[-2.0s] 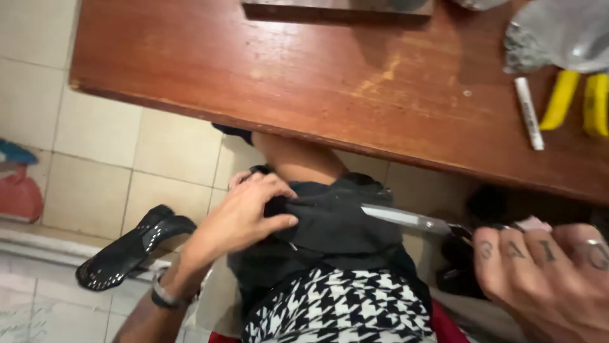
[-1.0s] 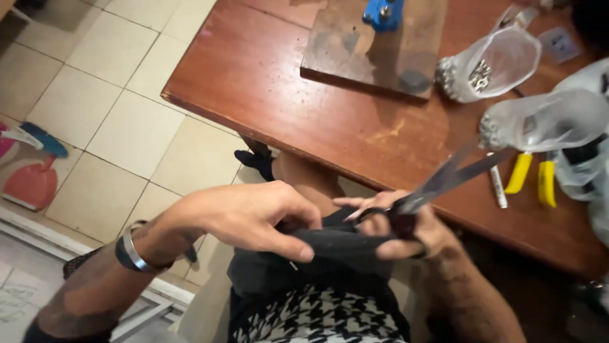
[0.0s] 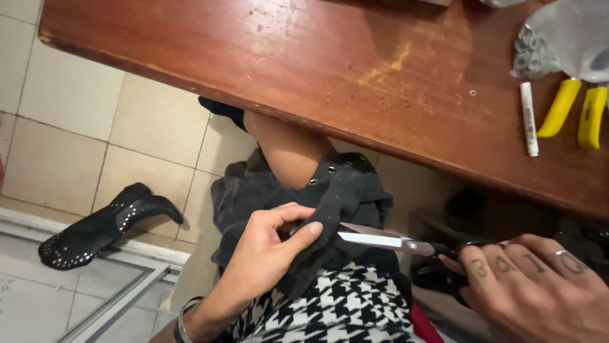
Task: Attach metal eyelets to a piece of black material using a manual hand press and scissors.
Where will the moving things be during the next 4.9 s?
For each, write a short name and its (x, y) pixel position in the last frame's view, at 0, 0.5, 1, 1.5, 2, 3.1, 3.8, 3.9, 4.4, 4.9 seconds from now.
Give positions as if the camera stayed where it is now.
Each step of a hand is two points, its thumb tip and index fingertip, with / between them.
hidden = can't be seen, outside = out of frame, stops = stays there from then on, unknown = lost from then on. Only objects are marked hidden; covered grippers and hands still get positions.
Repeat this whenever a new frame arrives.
black-handled scissors: (421, 248) (415, 241) (418, 241) (412, 243) (423, 234) (419, 244) (446, 241) (440, 252) (415, 274) (438, 285)
black garment with eyelets: (309, 210) (308, 207) (314, 204) (317, 205) (321, 204) (322, 207) (314, 230) (312, 233) (322, 223) (316, 217)
left hand: (319, 228)/(324, 222) (325, 229)/(326, 224) (327, 231)/(327, 224) (331, 229)/(328, 219) (328, 230)/(324, 220) (336, 231)/(331, 223) (292, 246)/(289, 215) (283, 246)/(285, 224) (313, 256)/(312, 251) (340, 260)/(330, 248)
right hand: (469, 281)/(480, 250) (469, 272)/(467, 248) (471, 270)/(472, 245) (461, 266)/(459, 257) (475, 264)/(485, 244) (461, 261)/(500, 281) (505, 264)/(508, 258) (500, 281)/(497, 263) (476, 296)/(472, 283) (497, 303)/(494, 296)

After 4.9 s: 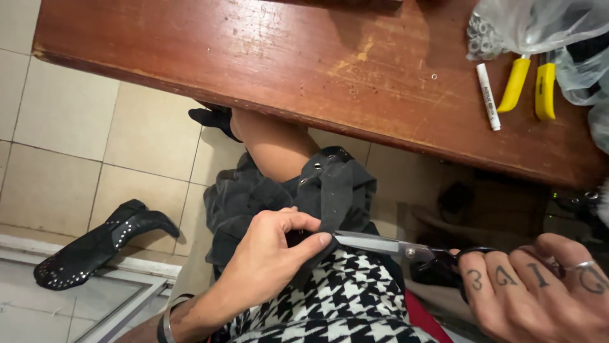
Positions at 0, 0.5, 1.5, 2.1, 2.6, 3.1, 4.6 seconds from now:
black-handled scissors: (419, 252) (414, 253) (431, 247) (420, 244) (407, 245) (513, 233) (426, 273)
black garment with eyelets: (300, 200) (299, 201) (306, 198) (302, 197) (303, 194) (321, 206) (317, 195)
left hand: (325, 237)/(316, 230) (327, 238)/(321, 229) (332, 228)/(334, 227) (334, 233)/(331, 229) (332, 231)/(325, 228) (316, 243)/(317, 231) (345, 229)/(339, 219)
right hand: (475, 264)/(469, 254) (462, 272)/(463, 269) (486, 251)/(486, 261) (478, 254)/(470, 257) (476, 248)/(465, 264) (507, 220)/(543, 194) (473, 317)/(485, 292)

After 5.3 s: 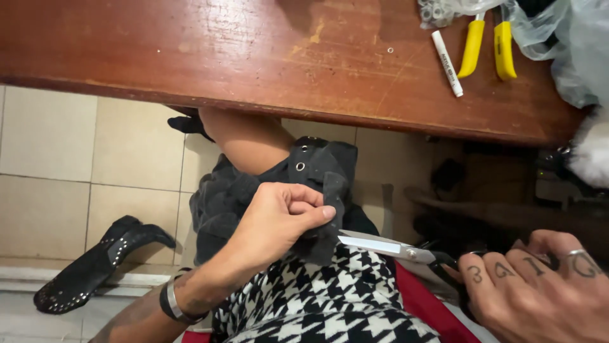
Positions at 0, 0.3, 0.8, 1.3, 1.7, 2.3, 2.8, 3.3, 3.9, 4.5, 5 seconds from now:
black-handled scissors: (419, 254) (424, 251) (420, 247) (410, 244) (434, 235) (416, 237) (411, 236) (424, 234) (412, 238) (406, 234) outside
black garment with eyelets: (278, 191) (274, 189) (272, 190) (275, 192) (276, 195) (275, 193) (276, 192) (276, 192) (277, 195) (278, 195) (290, 210)
left hand: (330, 212)/(326, 215) (334, 212)/(329, 211) (339, 214)/(333, 209) (337, 211)/(334, 205) (334, 209)/(331, 205) (337, 211)/(333, 207) (335, 210)/(332, 204) (332, 210)/(330, 204) (336, 216)/(333, 213) (333, 213)/(332, 205) (307, 237)/(307, 228)
right hand: (472, 271)/(500, 281) (498, 263)/(502, 268) (475, 270)/(469, 259) (471, 266)/(490, 290) (510, 253)/(484, 248) (492, 250)/(463, 252) (464, 234)/(488, 278) (486, 251)/(478, 252) (484, 250)/(456, 253) (466, 244)/(484, 263) outside

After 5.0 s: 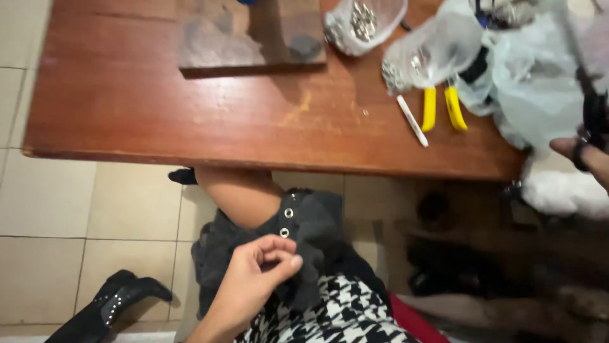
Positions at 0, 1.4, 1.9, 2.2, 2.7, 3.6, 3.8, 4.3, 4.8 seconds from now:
black garment with eyelets: (281, 238) (275, 229) (285, 238) (283, 244) (262, 248) (257, 247) (257, 245) (228, 289) (354, 325)
left hand: (297, 261)/(297, 253) (273, 261)/(273, 258) (269, 264)/(269, 259) (274, 273)/(273, 268) (275, 273)/(276, 266) (265, 271)/(266, 266) (260, 259)/(263, 255) (307, 275)/(321, 205) (366, 280)/(369, 244)
right hand: (562, 137)/(586, 144) (250, 1)/(288, 3) (252, 27)/(284, 29) (342, 31)/(349, 29) (358, 23)/(357, 23) (248, 57)/(250, 44) (261, 65)/(272, 44) (323, 244)/(351, 195) (436, 205)/(410, 198)

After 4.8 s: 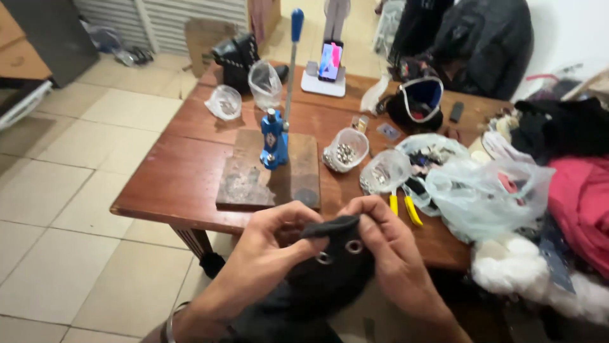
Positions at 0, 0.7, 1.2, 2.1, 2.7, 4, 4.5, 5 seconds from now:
black garment with eyelets: (319, 276) (394, 271) (279, 280) (272, 250) (272, 252) (271, 248) (266, 218) (266, 223)
left hand: (325, 242)/(329, 227) (402, 155)/(387, 133) (270, 217)/(268, 219) (264, 208)/(268, 212) (268, 216)/(268, 214) (272, 199)/(278, 203) (272, 157)/(275, 161) (271, 154)/(273, 159)
right hand: (362, 220)/(351, 217) (423, 150)/(422, 111) (296, 226)/(290, 223) (291, 217)/(287, 214) (284, 217)/(282, 213) (289, 204)/(297, 195) (286, 155)/(293, 146) (290, 159)/(296, 154)

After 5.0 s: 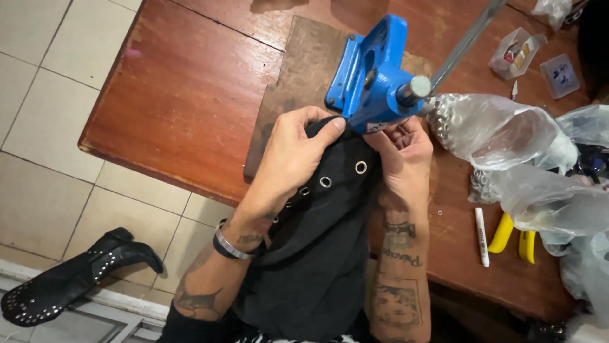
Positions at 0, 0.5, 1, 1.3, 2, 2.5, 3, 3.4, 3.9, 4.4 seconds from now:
black garment with eyelets: (312, 238) (313, 238) (315, 243) (312, 239) (314, 256) (324, 258) (302, 266) (297, 259) (305, 262) (299, 268)
left hand: (339, 121)/(338, 124) (341, 121)/(330, 122) (348, 136)/(351, 111) (347, 142)/(351, 118) (346, 142)/(348, 116) (345, 133)/(350, 109) (339, 141)/(341, 117) (337, 145)/(338, 121) (340, 141)/(344, 116) (338, 146)/(341, 121)
right hand: (367, 127)/(380, 117) (369, 122)/(384, 121) (366, 123)/(386, 121) (365, 126)/(374, 119) (429, 145)/(429, 135) outside (532, 190)/(519, 183) (550, 183)/(559, 181) (579, 193)/(581, 187) (368, 143)/(369, 139)

